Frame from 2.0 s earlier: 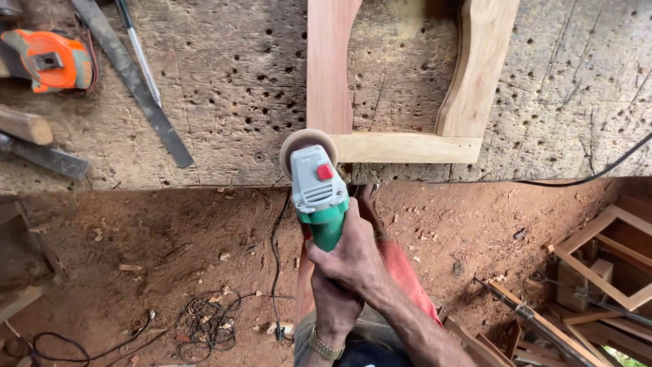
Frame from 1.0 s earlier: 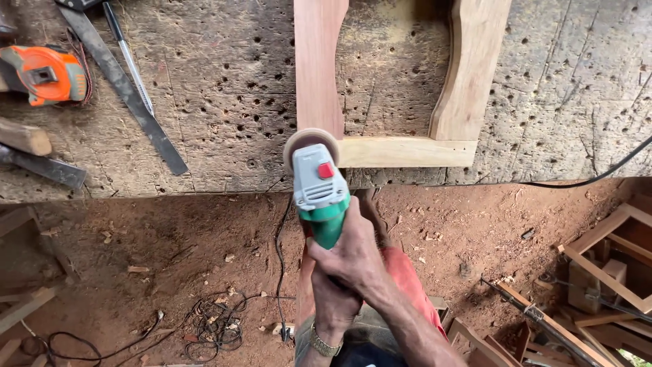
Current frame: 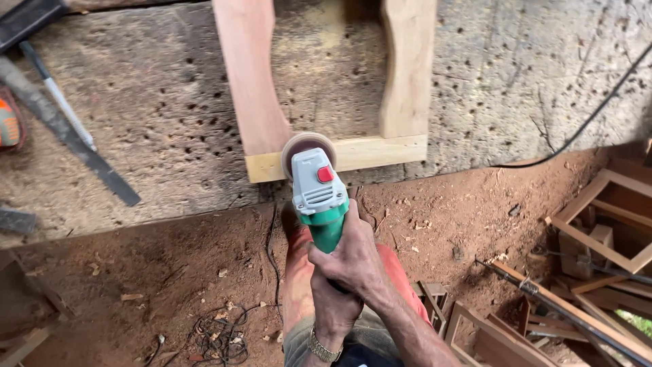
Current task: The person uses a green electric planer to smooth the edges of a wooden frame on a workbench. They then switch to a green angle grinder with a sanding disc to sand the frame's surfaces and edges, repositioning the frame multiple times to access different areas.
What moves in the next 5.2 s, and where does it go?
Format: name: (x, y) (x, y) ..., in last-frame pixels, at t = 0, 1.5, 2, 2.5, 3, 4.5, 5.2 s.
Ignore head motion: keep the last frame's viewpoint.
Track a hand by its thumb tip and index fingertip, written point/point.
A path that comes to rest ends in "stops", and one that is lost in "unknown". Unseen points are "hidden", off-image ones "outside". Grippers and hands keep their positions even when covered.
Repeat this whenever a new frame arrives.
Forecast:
green angle grinder with sanding disc: (321, 202) (430, 178) (385, 185) (347, 199) (301, 209) (546, 265) (490, 247)
wooden frame: (326, 63) (326, 63) (326, 63) (326, 63) (326, 63) (338, 77) (368, 72)
left hand: (368, 276)/(347, 245) (461, 256)/(429, 222) (427, 258)/(410, 242) (402, 266)/(381, 246) (365, 272)/(344, 249) (377, 154)/(359, 132) (314, 179)/(320, 155)
right hand: (310, 244)/(333, 211) (415, 215)/(440, 177) (383, 225)/(404, 191) (349, 239)/(369, 209) (301, 250)/(319, 218) (505, 272)/(533, 250) (451, 262)/(478, 232)

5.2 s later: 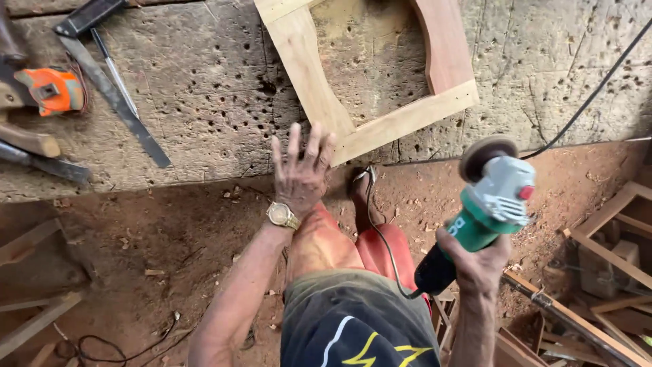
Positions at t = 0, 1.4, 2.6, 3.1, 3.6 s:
green angle grinder with sanding disc: (481, 219) (331, 183) (317, 173) (341, 171) (380, 170)
left hand: (326, 159)/(332, 134) (378, 248)/(362, 226) unknown
right hand: (444, 231)/(472, 208) (327, 215)/(346, 187) (305, 202)/(329, 173) (324, 198)/(349, 169) (363, 196)/(389, 167)

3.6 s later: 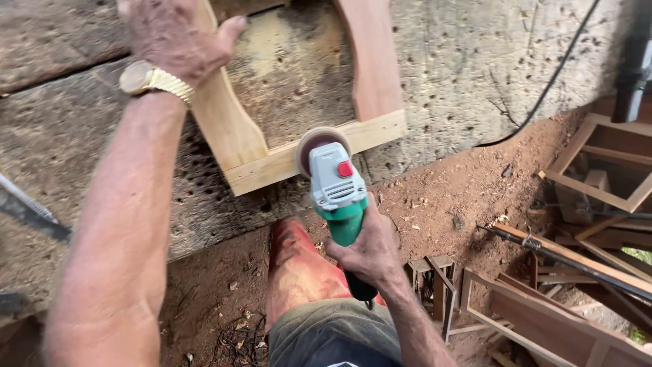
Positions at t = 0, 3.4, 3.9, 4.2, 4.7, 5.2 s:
green angle grinder with sanding disc: (340, 201) (367, 258) (284, 263) (255, 264) (282, 246) (330, 218)
wooden frame: (285, 71) (222, 105) (239, 109) (249, 112) (266, 117) (274, 102)
left hand: (234, 29)/outside (171, 143)/(131, 146) unknown
right hand: (328, 237)/(349, 194) (352, 294)/(367, 250) (281, 299)/(299, 262) (259, 298)/(273, 263) (284, 279)/(296, 244) (326, 250)/(343, 215)

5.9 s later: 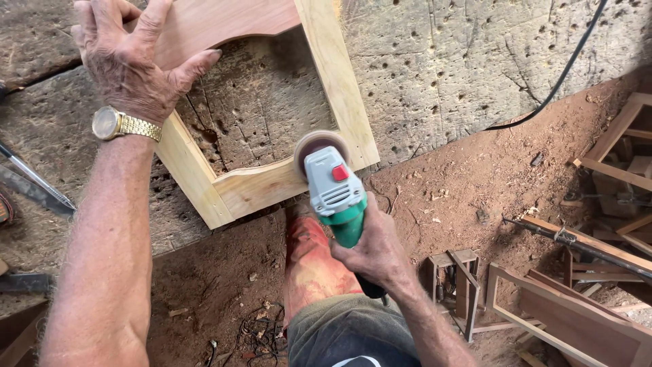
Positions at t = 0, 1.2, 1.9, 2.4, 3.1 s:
green angle grinder with sanding disc: (339, 203) (258, 235) (255, 271) (283, 250) (338, 219)
left hand: (207, 66)/(166, 3) (223, 68)/(177, 50) unknown
right hand: (334, 237)/(353, 198) (262, 270)/(274, 230) (262, 302)/(271, 260) (292, 280)/(303, 240) (332, 252)/(353, 222)

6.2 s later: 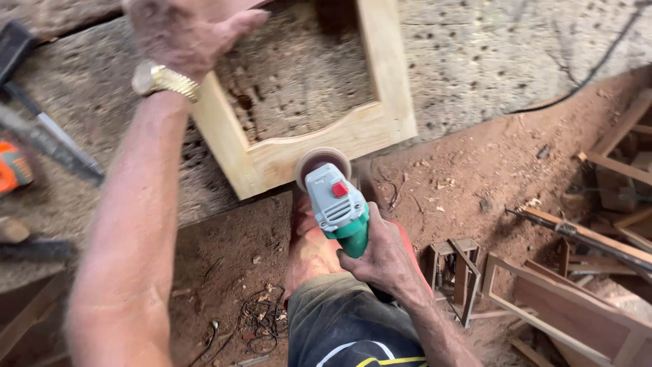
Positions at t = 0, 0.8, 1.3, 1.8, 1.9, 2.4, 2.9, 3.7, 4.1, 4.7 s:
green angle grinder with sanding disc: (342, 217) (473, 204) (419, 199) (328, 201) (340, 195) (405, 172) (379, 179) (469, 232) (520, 231) (371, 222)
wooden frame: (295, 63) (288, 66) (275, 65) (271, 64) (270, 65) (276, 59) (275, 60) (300, 58) (272, 85) (284, 46)
left hand: (251, 30)/outside (373, 169)/(375, 102) (329, 181)/(293, 131) (278, 187)/(245, 147) (279, 184)/(246, 147) (283, 182)/(249, 143) (286, 182)/(248, 144) (353, 129)/(268, 55) (342, 151)/(343, 130) (186, 83)/(197, 39)
right hand: (341, 252)/(360, 220) (436, 237)/(459, 210) (403, 230)/(427, 187) (336, 236)/(352, 204) (344, 230)/(362, 195) (394, 206)/(417, 169) (378, 213)/(394, 179) (450, 270)/(467, 230) (485, 257)/(512, 225) (361, 257)/(374, 208)

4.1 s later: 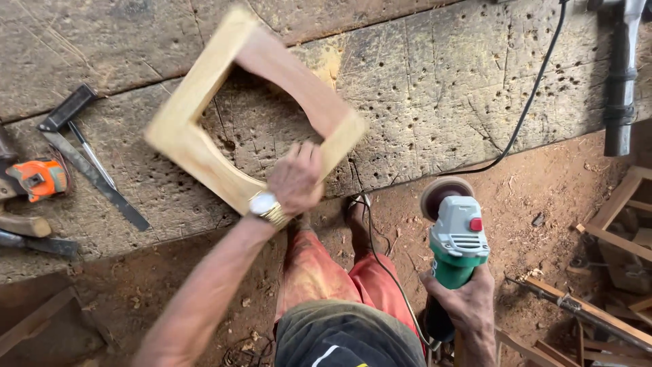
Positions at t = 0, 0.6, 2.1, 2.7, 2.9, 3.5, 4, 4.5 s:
green angle grinder with sanding disc: (456, 252) (324, 233) (348, 166) (332, 190) (320, 200) (275, 236) (267, 232) (293, 203)
wooden frame: (257, 122) (269, 97) (274, 93) (268, 96) (263, 101) (272, 104) (266, 102) (268, 100)
left hand: (310, 177)/(310, 160) (197, 119)/(209, 90) (223, 91)/(184, 56) (218, 90)/(179, 56) (219, 86)/(173, 62) (226, 88)/(184, 69) (221, 84)/(184, 67) (218, 90)/(182, 59)
right hand: (425, 274)/(453, 248) (313, 262)/(328, 222) (340, 196)/(356, 164) (328, 218)/(342, 184) (316, 228)/(329, 198) (278, 264)/(289, 227) (269, 258)/(281, 227) (297, 232)/(311, 205)

